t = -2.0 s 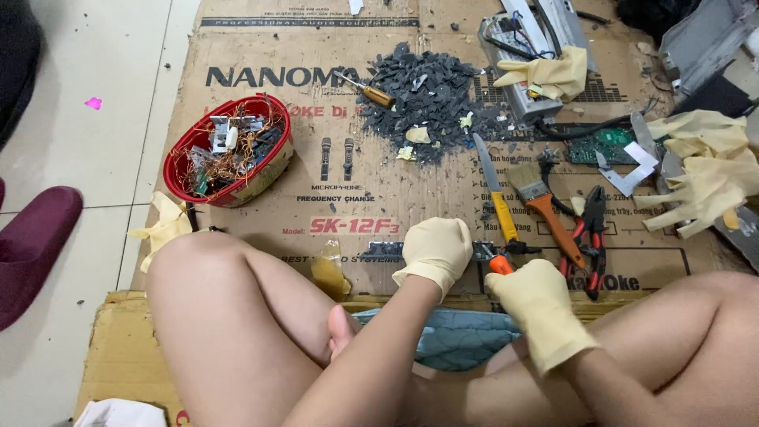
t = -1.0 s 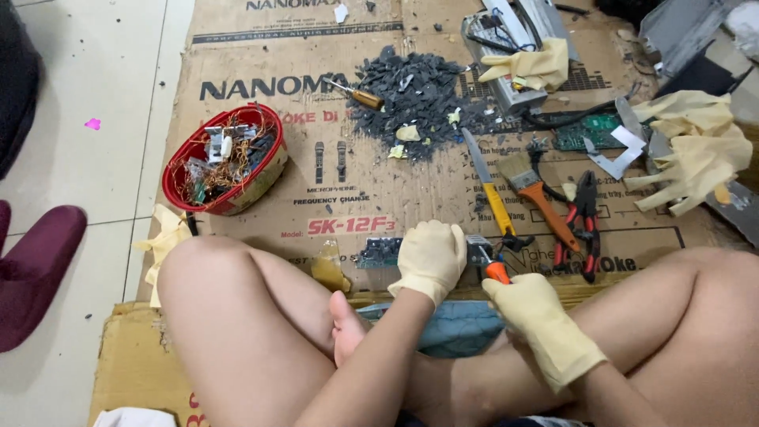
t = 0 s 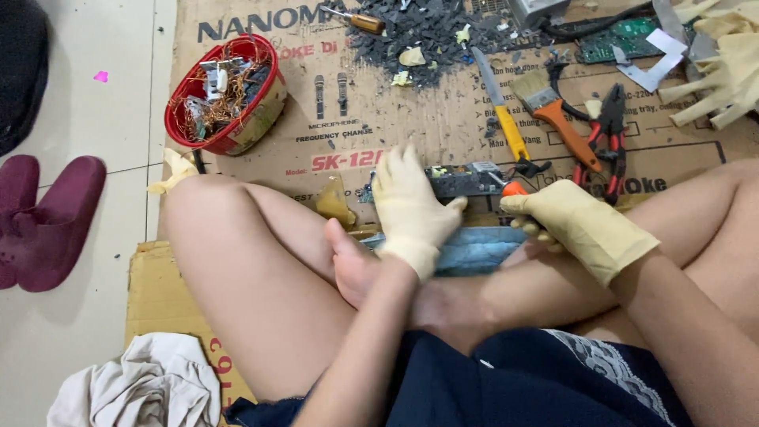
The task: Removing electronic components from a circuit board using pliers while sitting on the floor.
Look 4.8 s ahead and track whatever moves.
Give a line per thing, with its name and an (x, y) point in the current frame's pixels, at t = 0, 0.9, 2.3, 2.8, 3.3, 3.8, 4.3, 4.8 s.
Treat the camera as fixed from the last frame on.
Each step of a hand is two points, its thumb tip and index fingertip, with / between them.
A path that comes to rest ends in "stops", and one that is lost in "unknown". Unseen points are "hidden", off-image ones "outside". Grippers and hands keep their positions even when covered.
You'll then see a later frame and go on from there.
long green circuit board with metal heat sink: (432, 185) (432, 172) (440, 192) (447, 201) (441, 206) (439, 192) (432, 187) (422, 196)
screwdriver with orange and blue handle: (515, 191) (501, 176) (526, 219) (526, 222) (523, 227) (521, 196) (512, 166) (512, 202)
left hand: (460, 200)/(409, 144) (437, 133)/(433, 161) (458, 152)/(439, 160) (503, 245)/(474, 178) (499, 242)/(467, 181) (480, 228)/(455, 157) (440, 203)/(443, 182) (448, 225)/(435, 185)
right hand: (508, 200)/(517, 223) (491, 184)/(511, 216) (525, 228)/(546, 260) (523, 233)/(534, 258) (523, 235)/(532, 256) (518, 207)/(524, 221) (507, 176)/(528, 191) (513, 205)/(533, 221)

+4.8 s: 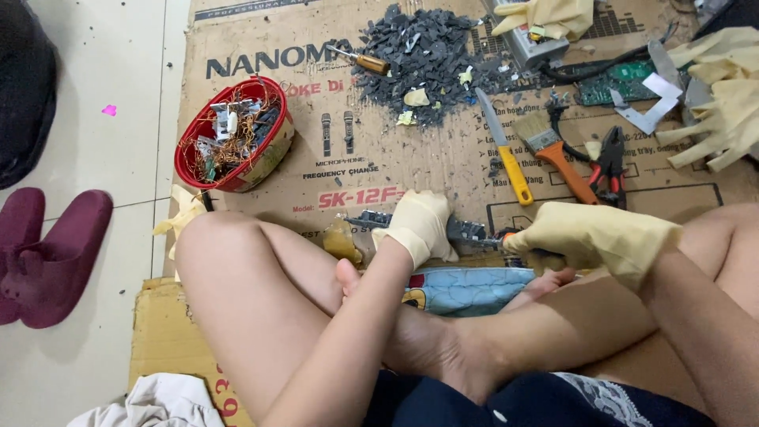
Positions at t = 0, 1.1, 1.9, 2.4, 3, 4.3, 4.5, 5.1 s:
long green circuit board with metal heat sink: (421, 230) (425, 231) (431, 231) (429, 228) (430, 229) (427, 216) (429, 213) (435, 208)
screwdriver with orange and blue handle: (511, 241) (505, 247) (505, 261) (500, 257) (499, 263) (503, 244) (500, 247) (497, 263)
left hand: (448, 259)/(434, 219) (445, 241)/(440, 234) (446, 241)/(444, 235) (447, 239)/(441, 231) (449, 242)/(443, 232) (477, 196)/(448, 221) (478, 193)/(454, 213) (481, 196)/(455, 209)
right hand: (511, 244)/(532, 260) (500, 245)/(520, 256) (498, 266)/(509, 291) (499, 265)/(505, 273) (585, 271)/(505, 280) (502, 249)/(525, 246) (498, 252)/(515, 259) (493, 266)/(489, 284)

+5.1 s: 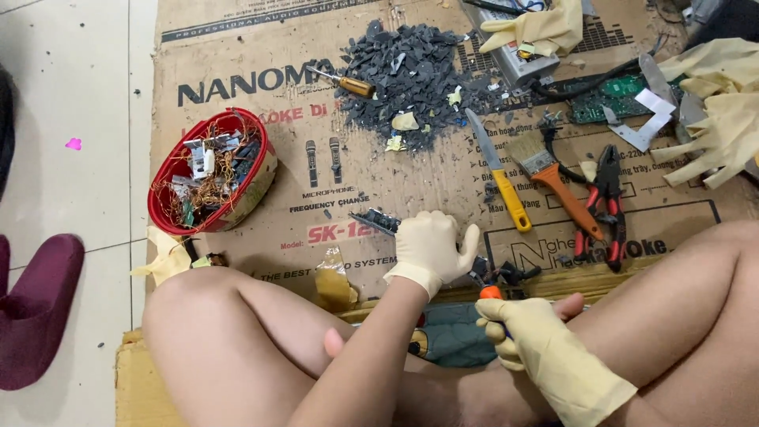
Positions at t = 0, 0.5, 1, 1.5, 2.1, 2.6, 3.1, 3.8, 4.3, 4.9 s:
long green circuit board with metal heat sink: (422, 242) (421, 239) (426, 237) (435, 233) (435, 258) (431, 287) (428, 284) (472, 225) (493, 252) (493, 252)
screwdriver with orange and blue handle: (491, 297) (489, 301) (500, 335) (544, 284) (541, 303) (546, 298) (484, 268) (529, 237) (515, 315) (531, 305)
left hand: (470, 229)/(444, 242) (466, 231)/(445, 242) (477, 182)/(449, 213) (477, 178)/(453, 206) (486, 227)/(458, 233) (426, 230)/(422, 223) (334, 253)/(385, 199) (356, 242)/(423, 195) (409, 179)/(422, 177) (433, 177)/(433, 161)
right hand: (487, 299)/(484, 318) (483, 303)/(480, 327) (490, 353)/(498, 357) (530, 297)/(529, 318) (525, 319)/(537, 327) (517, 313)/(536, 334) (472, 314)/(485, 284) (498, 257)/(518, 254) (481, 310)/(486, 294) (504, 304)/(509, 293)

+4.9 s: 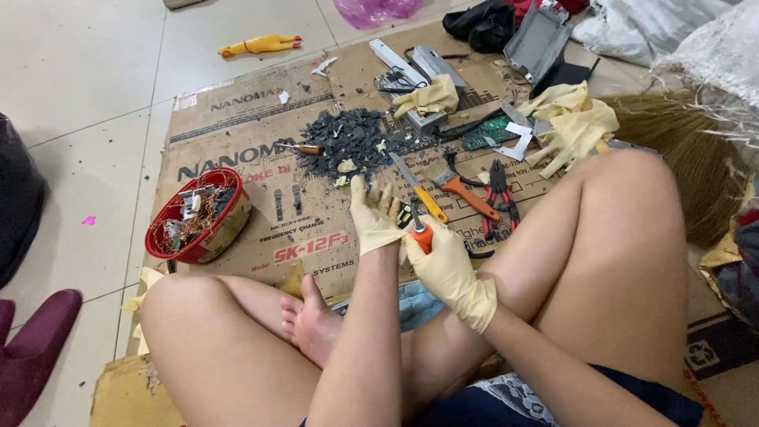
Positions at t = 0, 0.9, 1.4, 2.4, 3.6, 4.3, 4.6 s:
long green circuit board with metal heat sink: (403, 216) (403, 216) (384, 216) (358, 224) (345, 218) (359, 219) (361, 221)
screwdriver with orange and blue handle: (422, 237) (456, 211) (445, 217) (390, 255) (391, 251) (404, 255) (401, 267)
left hand: (354, 175)/(360, 177) (387, 221)/(378, 234) (395, 235)/(393, 246) (352, 216)/(348, 246) (324, 211)/(333, 233) (354, 205)/(348, 239) (354, 215)/(351, 245)
right hand: (404, 239)/(406, 231) (442, 224)/(440, 224) (441, 240)/(449, 236) (371, 261)/(379, 275) (382, 253)/(387, 245) (392, 259)/(398, 250) (401, 270)/(406, 273)

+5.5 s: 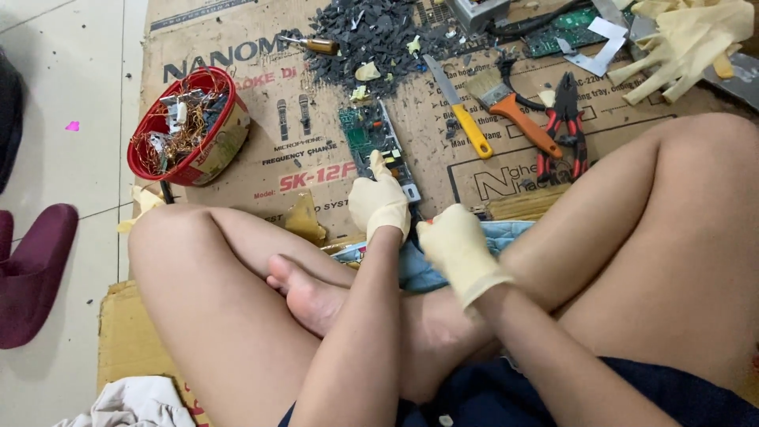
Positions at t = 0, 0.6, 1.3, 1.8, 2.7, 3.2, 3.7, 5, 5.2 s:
long green circuit board with metal heat sink: (379, 157) (378, 157) (376, 157) (377, 157) (362, 151) (359, 158) (364, 155) (377, 147) (373, 146)
screwdriver with orange and blue handle: (431, 222) (450, 198) (431, 224) (425, 221) (412, 208) (398, 220) (414, 220) (422, 214) (421, 209)
left hand: (374, 151)/(377, 188) (368, 151)/(374, 185) (365, 150)/(368, 183) (367, 149)/(371, 181) (344, 135)/(359, 166) (342, 137)/(356, 169) (352, 134)/(362, 167) (366, 143)/(371, 175) (361, 137)/(368, 168)
right hand: (422, 227)/(428, 244) (447, 186)/(440, 198) (420, 230)/(426, 219) (415, 228)/(423, 230) (401, 214)/(413, 195) (390, 229)/(393, 203) (399, 229)/(409, 225) (411, 217)/(426, 214) (404, 216)/(416, 205)

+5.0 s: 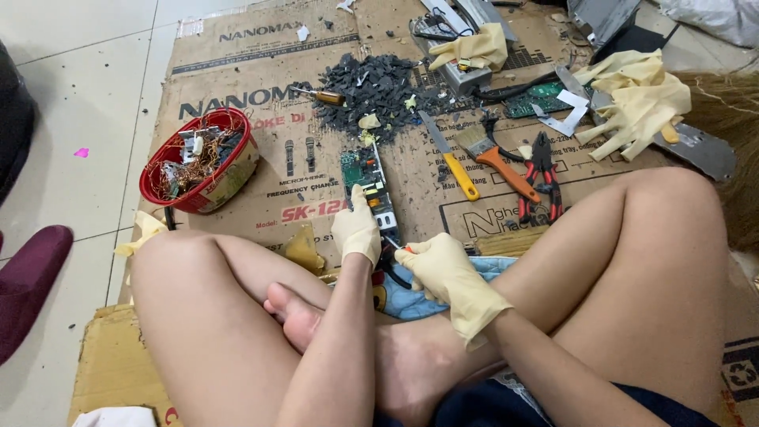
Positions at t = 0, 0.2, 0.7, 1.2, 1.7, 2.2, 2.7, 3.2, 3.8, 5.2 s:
long green circuit board with metal heat sink: (369, 190) (365, 189) (365, 190) (394, 196) (416, 214) (395, 201) (376, 188) (372, 185) (325, 182) (339, 191)
screwdriver with orange and blue handle: (408, 251) (408, 246) (422, 241) (417, 256) (420, 270) (414, 269) (410, 248) (445, 228) (421, 251) (446, 216)
left hand: (360, 185)/(361, 215) (355, 180)/(358, 208) (359, 171)/(361, 204) (390, 183)/(379, 213) (411, 203)/(392, 229) (392, 189)/(380, 218) (358, 169)/(371, 196) (356, 171)/(366, 195) (307, 169)/(328, 197) (320, 178)/(340, 199)
right hand: (398, 254)/(410, 253) (393, 251)/(403, 243) (420, 247)/(429, 230) (419, 257)/(420, 248) (420, 271)/(420, 267) (405, 271)/(411, 266) (401, 256)/(408, 239) (433, 232)/(438, 222) (417, 257)/(430, 281) (424, 215)/(431, 233)

